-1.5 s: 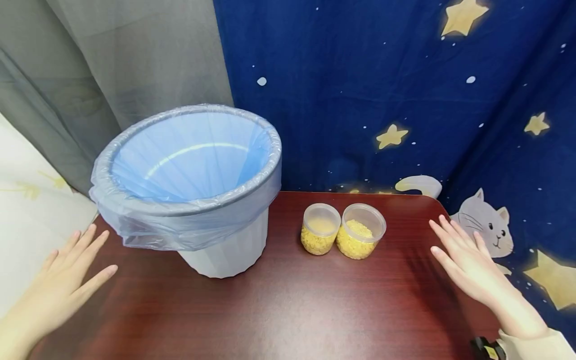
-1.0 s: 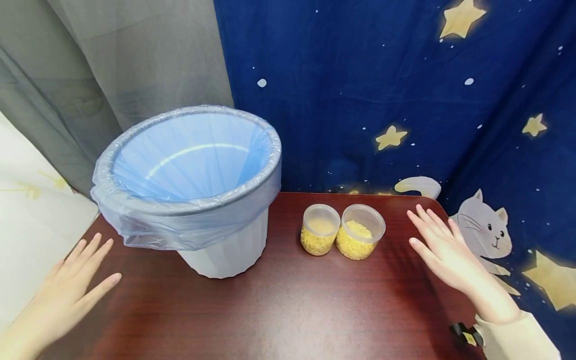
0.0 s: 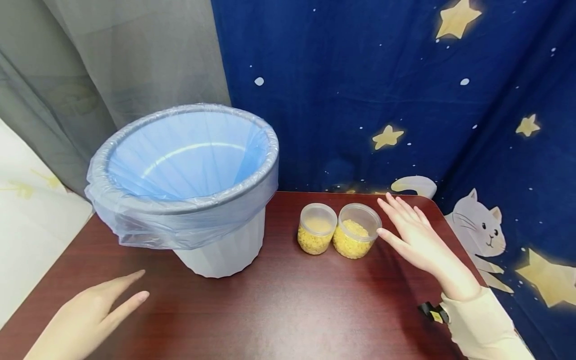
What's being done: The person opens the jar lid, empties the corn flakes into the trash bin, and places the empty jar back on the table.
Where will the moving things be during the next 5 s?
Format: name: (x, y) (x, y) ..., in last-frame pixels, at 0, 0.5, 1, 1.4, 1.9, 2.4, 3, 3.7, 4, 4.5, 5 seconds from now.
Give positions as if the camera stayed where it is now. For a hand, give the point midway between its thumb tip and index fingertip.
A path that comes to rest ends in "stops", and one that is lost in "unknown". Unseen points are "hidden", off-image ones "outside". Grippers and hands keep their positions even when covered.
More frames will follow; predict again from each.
large clear plastic jar of corn flakes: (356, 234) (356, 234) (356, 234) (356, 234) (356, 234) (353, 233) (354, 236) (356, 237) (356, 239) (351, 245) (336, 258)
translucent round jar lid: (360, 221) (360, 221) (360, 221) (360, 221) (360, 221) (358, 220) (359, 223) (363, 223) (365, 225) (366, 231) (353, 245)
left hand: (139, 285) (181, 298) (226, 297) (247, 285) (266, 265) (283, 252) (288, 249) (291, 251) (293, 251) (304, 250) (314, 261)
right hand: (374, 216) (363, 219) (354, 222) (351, 222) (348, 221) (350, 219) (352, 222) (355, 222) (357, 223) (360, 229) (346, 247)

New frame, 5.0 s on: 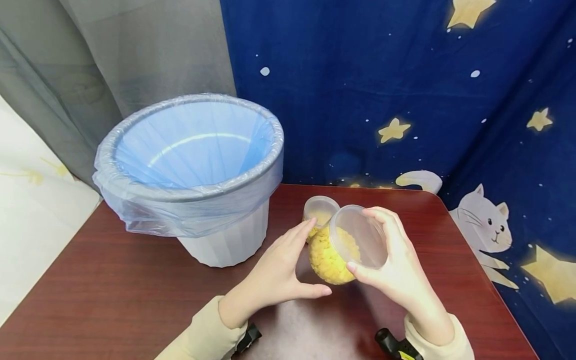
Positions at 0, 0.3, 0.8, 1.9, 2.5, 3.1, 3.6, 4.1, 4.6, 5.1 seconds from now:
large clear plastic jar of corn flakes: (341, 250) (334, 255) (329, 259) (328, 267) stops
translucent round jar lid: (358, 238) (351, 243) (345, 249) (345, 256) (347, 255) (349, 260) (349, 263) stops
left hand: (319, 254) (322, 258) (321, 260) (319, 267) (317, 263) (318, 265) stops
right hand: (351, 239) (343, 247) (337, 252) (337, 257) (340, 248) (336, 254) (335, 257) (334, 260) stops

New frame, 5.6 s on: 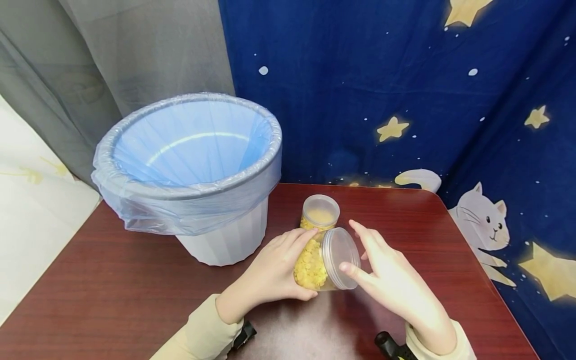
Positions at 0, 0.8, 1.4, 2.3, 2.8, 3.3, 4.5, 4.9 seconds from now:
right hand: (339, 243) (332, 251) (330, 255) (332, 261) (338, 247) (332, 251) (331, 256) (331, 261)

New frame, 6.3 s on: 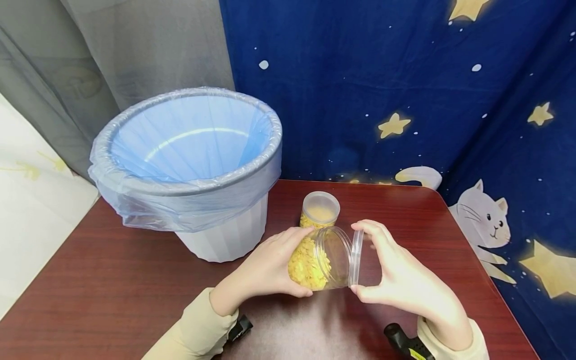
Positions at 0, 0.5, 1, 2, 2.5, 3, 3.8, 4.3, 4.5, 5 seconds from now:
large clear plastic jar of corn flakes: (319, 259) (317, 257) (314, 253) (303, 243) (293, 245) (273, 247) (234, 248) (205, 252) (185, 252) (151, 252)
translucent round jar lid: (356, 259) (361, 256) (363, 253) (368, 235) (370, 234) (369, 238) (370, 252) (368, 256) stops
left hand: (308, 261) (306, 258) (303, 255) (289, 245) (278, 250) (259, 252) (220, 256) (191, 262) (170, 263) (140, 262)
right hand: (349, 258) (357, 254) (360, 253) (362, 234) (364, 232) (365, 237) (366, 251) (366, 255) stops

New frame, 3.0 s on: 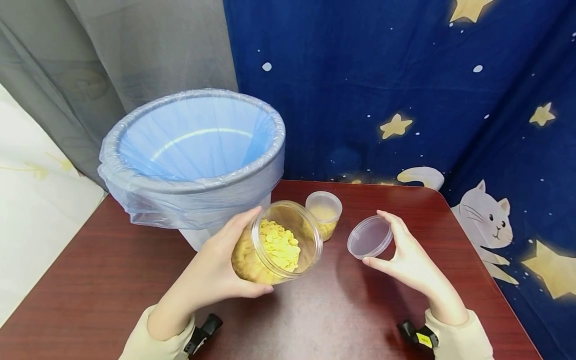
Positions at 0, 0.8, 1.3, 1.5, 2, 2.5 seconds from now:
large clear plastic jar of corn flakes: (275, 244) (237, 245) (209, 248) (190, 248) (157, 248) (121, 245)
translucent round jar lid: (370, 237) (371, 252) (369, 256) stops
left hand: (261, 249) (224, 252) (196, 257) (175, 259) (147, 258) (111, 258)
right hand: (366, 236) (367, 250) (367, 255) (367, 256) (365, 258) (364, 260)

